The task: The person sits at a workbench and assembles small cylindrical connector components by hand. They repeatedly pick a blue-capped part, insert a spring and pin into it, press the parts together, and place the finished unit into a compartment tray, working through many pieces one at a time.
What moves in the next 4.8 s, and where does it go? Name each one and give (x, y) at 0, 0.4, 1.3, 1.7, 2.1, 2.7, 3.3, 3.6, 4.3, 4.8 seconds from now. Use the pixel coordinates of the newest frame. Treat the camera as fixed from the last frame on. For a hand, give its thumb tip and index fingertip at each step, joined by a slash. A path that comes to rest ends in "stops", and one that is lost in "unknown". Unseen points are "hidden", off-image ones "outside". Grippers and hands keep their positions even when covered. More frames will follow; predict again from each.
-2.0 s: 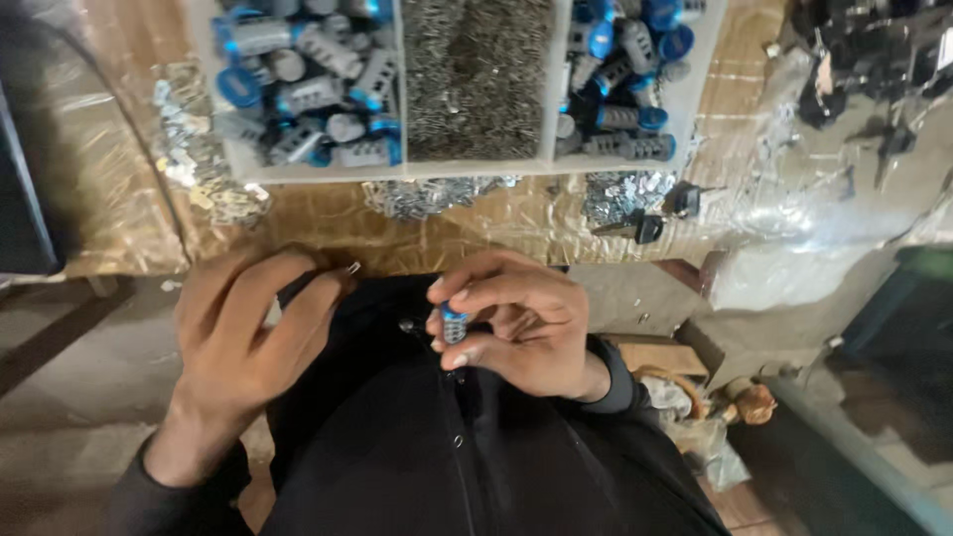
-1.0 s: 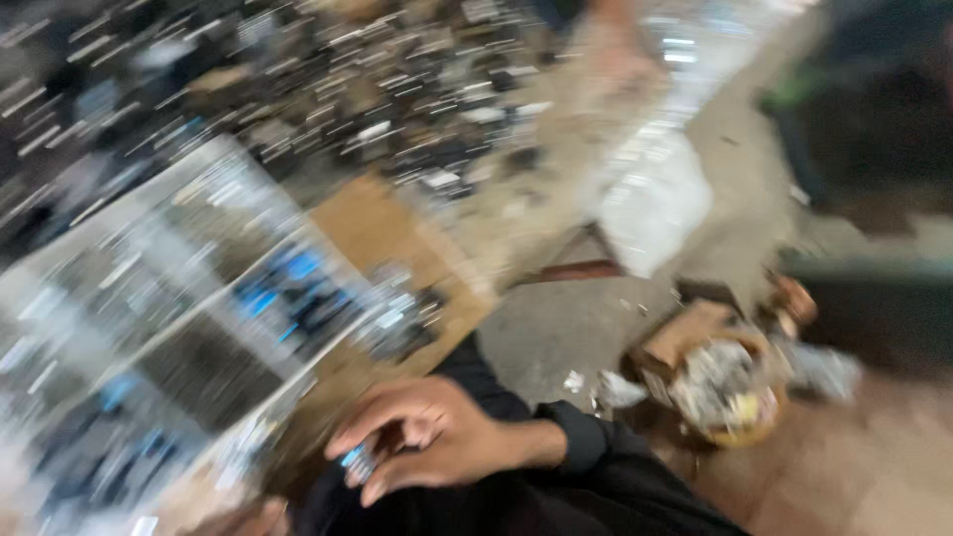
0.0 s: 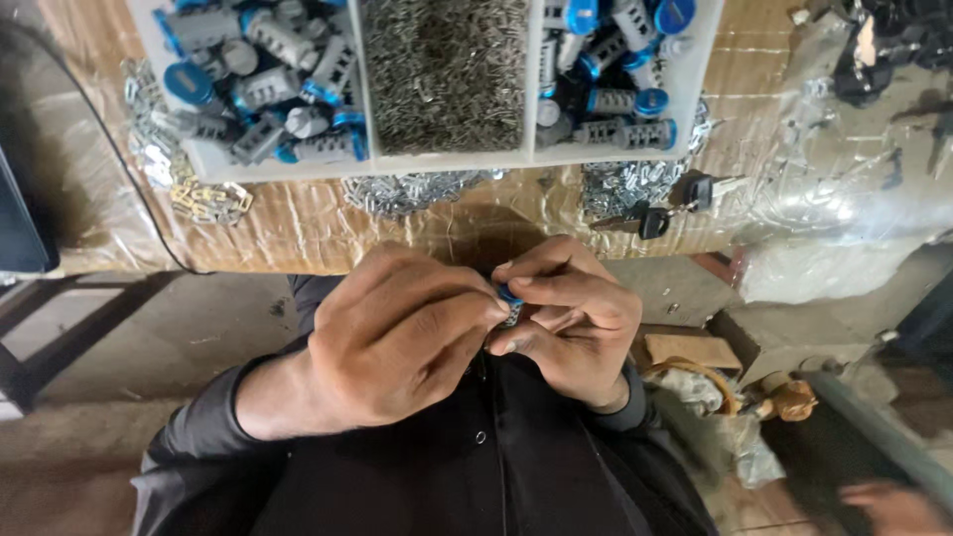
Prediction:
grey lock cylinder with blue cap: (508, 304) (504, 339) (453, 347) (430, 341) (469, 338) (466, 316) (556, 332) (599, 340) (559, 331) (562, 329)
left hand: (507, 309)/(504, 296) (468, 329)/(479, 293) (308, 253)/(265, 204) (332, 268)/(264, 195) (335, 259)/(289, 200) (338, 288)/(326, 289) (462, 379)/(470, 338) (556, 252)/(608, 218) (472, 280)/(477, 276) (514, 372)/(526, 320)
right hand: (498, 337)/(508, 279) (504, 377)/(513, 324) (448, 372)/(455, 320) (428, 371)/(430, 317) (461, 361)/(473, 307) (457, 350)/(474, 285) (495, 374)/(483, 339) (590, 363)/(607, 318) (551, 358)/(568, 311) (514, 396)/(520, 351)

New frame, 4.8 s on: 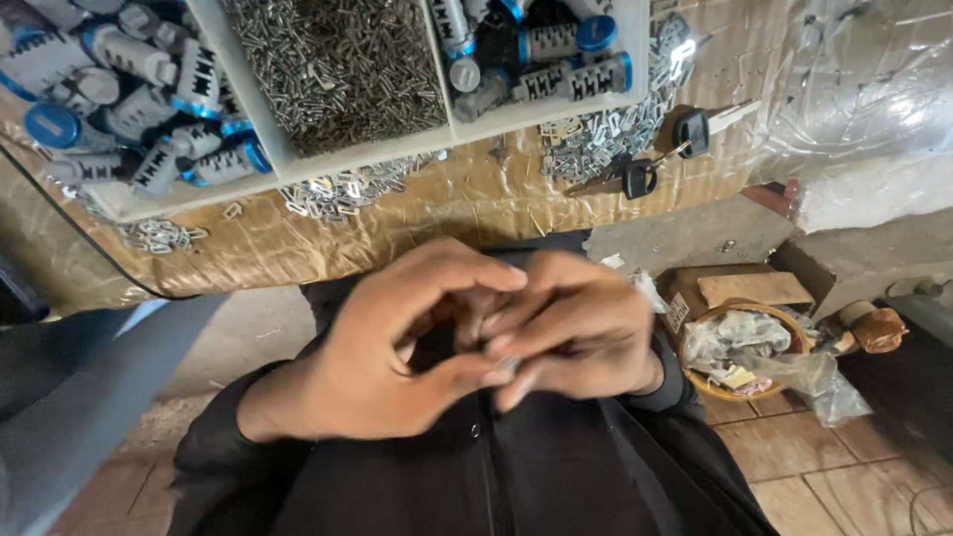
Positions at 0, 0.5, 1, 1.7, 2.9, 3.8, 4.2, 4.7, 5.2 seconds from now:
grey lock cylinder with blue cap: (555, 304) (559, 300) (496, 322) (588, 299) (501, 328) (681, 300) (664, 264) (632, 244) (453, 247)
pair of black-headed keys on a ring: (664, 156) (664, 156) (664, 156) (664, 156) (664, 156) (664, 156) (680, 126) (452, 232) (303, 353)
left hand: (500, 361)/(503, 305) (501, 324)/(512, 316) (471, 351)/(477, 347) (467, 261)/(460, 253) (505, 344)/(503, 296) (631, 174)/(663, 109) (615, 170)/(637, 132) (475, 233)/(449, 187) (375, 328)/(339, 306)
right hand: (515, 380)/(512, 334) (555, 326)/(575, 274) (506, 356)/(504, 296) (579, 338)/(601, 267) (504, 362)/(502, 318) (677, 335)/(708, 274) (659, 298)/(690, 232) (627, 279)/(657, 207) (469, 259)/(447, 222)

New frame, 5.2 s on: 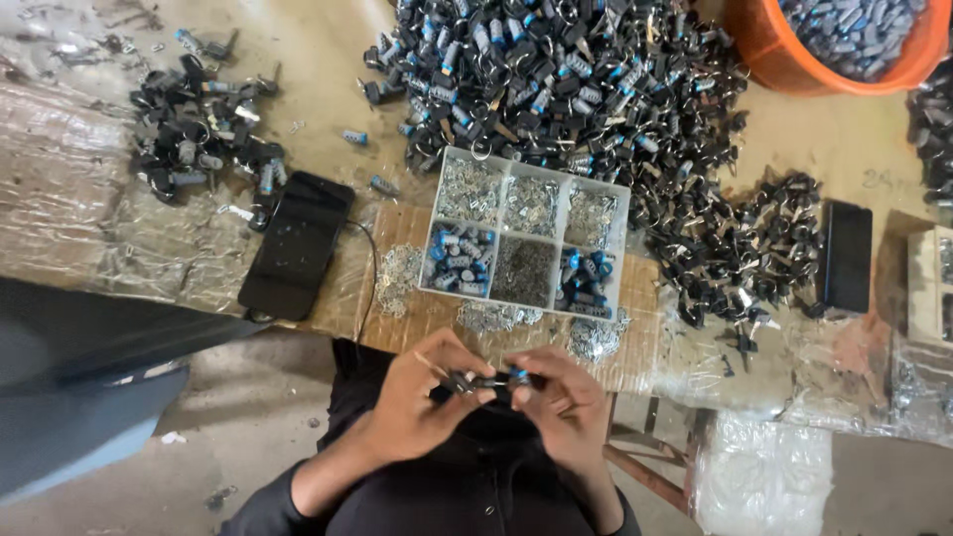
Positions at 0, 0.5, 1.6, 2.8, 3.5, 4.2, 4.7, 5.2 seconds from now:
grey lock cylinder with blue cap: (520, 380) (524, 365) (419, 350) (538, 397) (552, 428) hidden hidden hidden
pair of black-headed keys on a ring: (462, 383) (473, 352) (372, 351) (503, 406) (543, 430) hidden hidden hidden
grey lock cylinder with blue cap: hidden hidden hidden hidden hidden hidden (576, 269) (590, 298)
left hand: (484, 394)/(481, 371) (496, 362)/(485, 349) (352, 375)/(382, 337) (490, 448)/(512, 397) (514, 493)/(519, 451) (430, 305)/(434, 285) (442, 330)/(450, 311) (508, 284)/(509, 279)
right hand: (524, 390)/(523, 365) (532, 370)/(528, 359) (427, 350)/(419, 338) (533, 406)/(542, 389) (551, 433)/(568, 401) (602, 364)/(610, 341) (575, 275)/(574, 255) (601, 299)/(601, 272)

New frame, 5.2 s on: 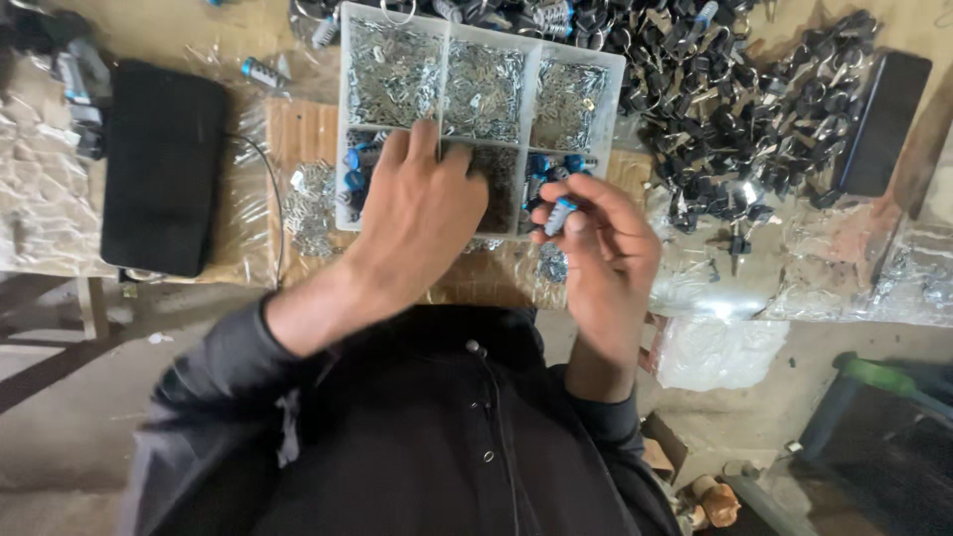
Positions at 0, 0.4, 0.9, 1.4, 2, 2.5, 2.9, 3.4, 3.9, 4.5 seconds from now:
grey lock cylinder with blue cap: (560, 216) (530, 208) (534, 213) (523, 215) (518, 218) (528, 215) (516, 212) (532, 205) (519, 211) (524, 200)
left hand: (458, 200)/(458, 192) (478, 206)/(481, 194) (476, 208)/(489, 189) (500, 203)/(504, 184) (500, 206)/(491, 186) (505, 207)/(490, 186) (505, 212)/(497, 196) (503, 195)/(506, 174) (502, 214)/(484, 199) (500, 194)/(496, 175)
right hand: (574, 218)/(576, 180) (513, 235)/(542, 189) (520, 237)/(553, 198) (521, 234)/(545, 205) (517, 232)/(537, 201) (521, 230)/(546, 201) (517, 227)/(531, 205) (519, 228)/(547, 193) (513, 229)/(530, 208) (514, 221)/(543, 188)

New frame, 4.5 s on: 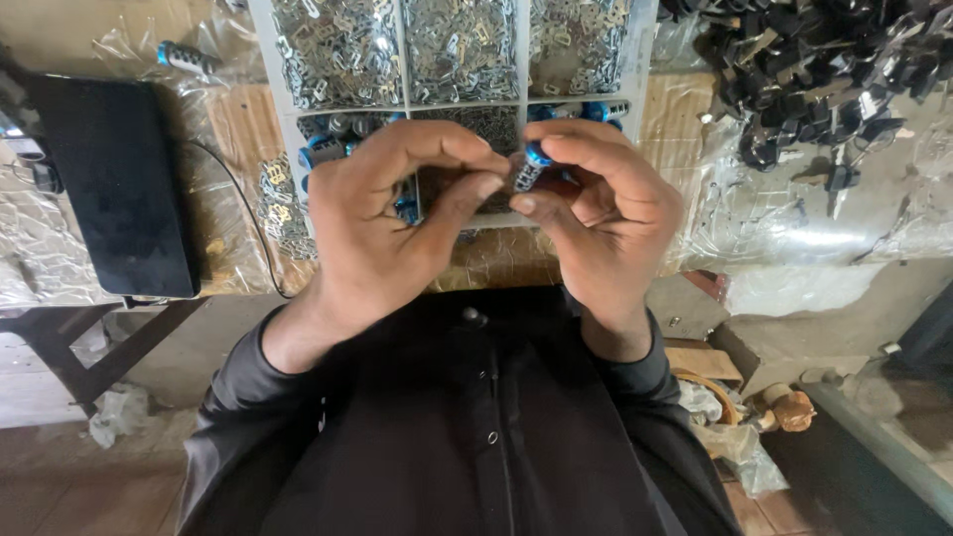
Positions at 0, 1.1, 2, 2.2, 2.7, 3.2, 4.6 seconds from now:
grey lock cylinder with blue cap: (530, 167) (539, 168) (546, 167) (540, 167) (533, 171) (512, 179) hidden
left hand: (494, 170)/(482, 150) (492, 175)/(479, 152) (484, 163)/(484, 145) (468, 169)/(491, 138) (489, 190)/(484, 170) (487, 189)/(470, 176) (509, 166)/(511, 129)
right hand: (521, 193)/(551, 150) (525, 198)/(556, 155) (528, 196)/(564, 151) (523, 194)/(562, 149) (516, 196)/(552, 158) (514, 200)/(526, 175) (598, 161)/(647, 146)

